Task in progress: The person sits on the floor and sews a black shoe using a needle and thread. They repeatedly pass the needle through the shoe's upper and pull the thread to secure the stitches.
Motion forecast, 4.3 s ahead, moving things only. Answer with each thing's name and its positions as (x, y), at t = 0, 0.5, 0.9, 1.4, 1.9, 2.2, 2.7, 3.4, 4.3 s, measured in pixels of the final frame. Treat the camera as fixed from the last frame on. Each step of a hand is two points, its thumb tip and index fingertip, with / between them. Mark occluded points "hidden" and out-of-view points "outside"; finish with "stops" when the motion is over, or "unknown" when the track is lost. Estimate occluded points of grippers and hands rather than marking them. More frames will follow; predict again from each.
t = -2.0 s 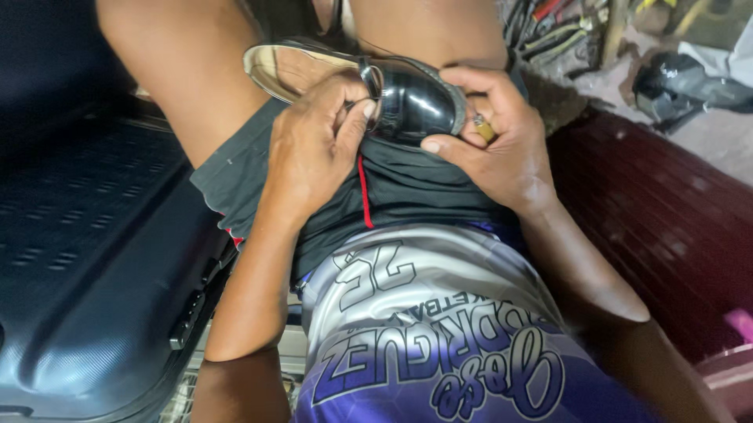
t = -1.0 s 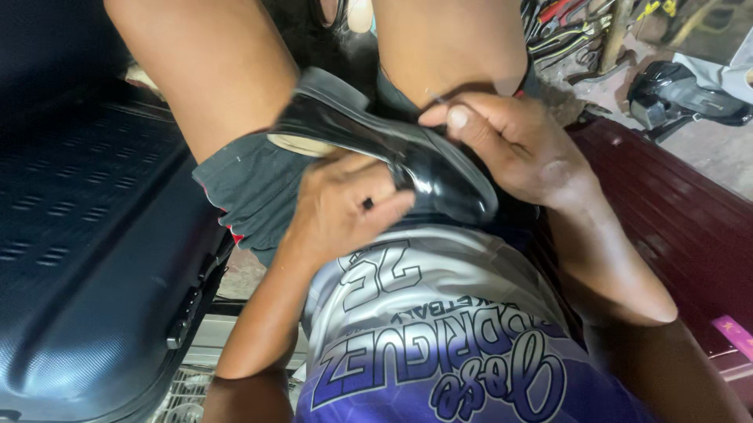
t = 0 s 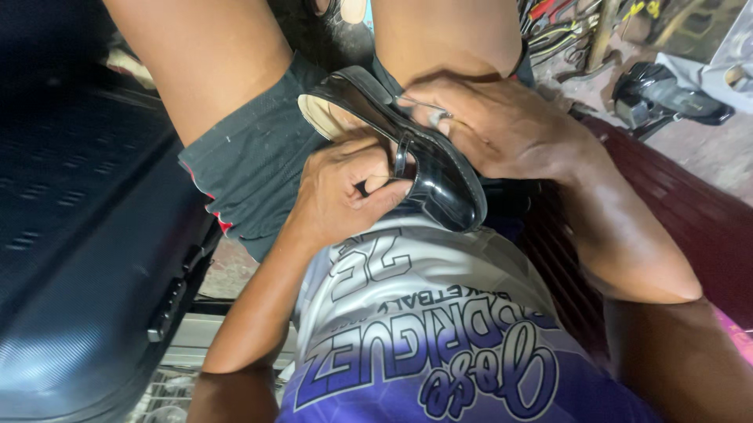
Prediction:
black Mary Jane shoe: (397, 143) (389, 136) (396, 136) (395, 138) (399, 125) (396, 125) (401, 118) (403, 123) (386, 108)
wooden-handled sewing awl: (435, 114) (642, 136) (437, 80) (462, 117) (484, 149) (497, 167) (505, 159) (509, 165) (531, 140)
left hand: (407, 185)/(368, 185) (397, 175)/(392, 158) (404, 182)/(359, 183) (403, 168)/(380, 164) (402, 143)/(365, 155) (394, 137)/(372, 156) (378, 133)/(379, 134) (410, 146)/(402, 136) (431, 154)/(418, 131)
right hand: (454, 120)/(421, 104) (602, 130)/(580, 138) (445, 98)/(417, 92) (558, 186)/(562, 174) (454, 217)/(488, 115) (432, 191)/(467, 121) (439, 183)/(478, 113) (453, 189)/(481, 134) (534, 135)/(513, 172)

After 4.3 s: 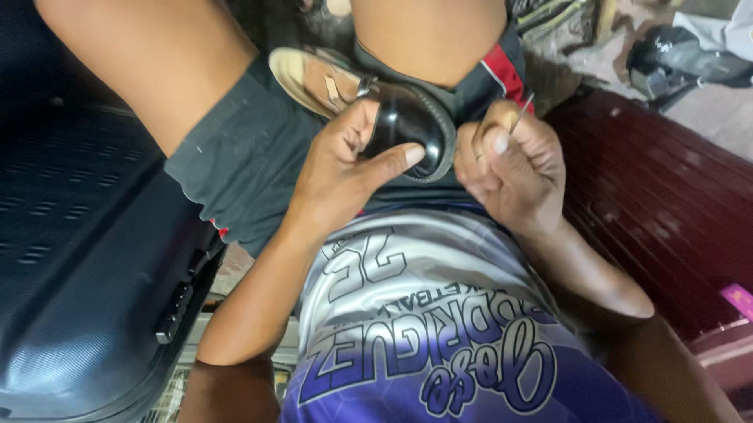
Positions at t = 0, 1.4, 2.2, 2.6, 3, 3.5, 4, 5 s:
black Mary Jane shoe: (367, 108) (353, 106) (357, 94) (355, 93) (361, 85) (376, 94) stops
wooden-handled sewing awl: (511, 129) (444, 161) (457, 137) (454, 134) (492, 128) (490, 119) (490, 123) (475, 125)
left hand: (415, 151)/(402, 128) (401, 160)/(397, 103) (431, 151)/(420, 127) (431, 146)/(416, 125) (407, 120)/(400, 99) (226, 164)/(218, 170) (368, 134)/(363, 121) (391, 110)/(382, 117)
right hand: (510, 125)/(497, 163) (469, 170)/(441, 148) (481, 139)/(461, 129) (467, 134)/(458, 133) (472, 122)/(473, 127) (493, 123)/(493, 119) (493, 126)/(489, 124) (489, 119)/(490, 129)

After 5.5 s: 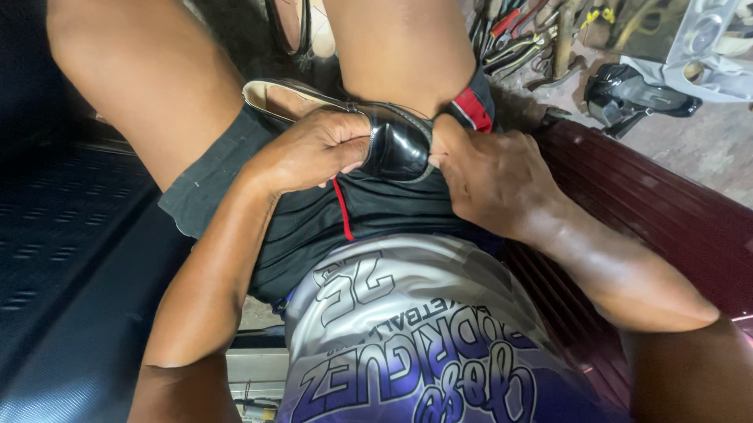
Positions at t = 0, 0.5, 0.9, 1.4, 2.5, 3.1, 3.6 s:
black Mary Jane shoe: (351, 126) (357, 117) (355, 125) (352, 124) (318, 125) (334, 120) (333, 121)
wooden-handled sewing awl: (448, 158) (449, 163) (451, 166) (479, 152) (483, 170) (455, 175) (505, 155)
left hand: (371, 148)/(361, 160) (371, 146)/(364, 161) (372, 155)/(370, 161) (371, 145)/(363, 145) (416, 209)/(404, 163) (394, 158)/(402, 163) (387, 155)/(388, 99)
right hand: (437, 152)/(448, 145) (441, 155)/(453, 154) (439, 169)/(482, 148) (451, 167)/(512, 163) (441, 177)/(505, 177) (414, 208)/(439, 166) (458, 160)/(465, 163)

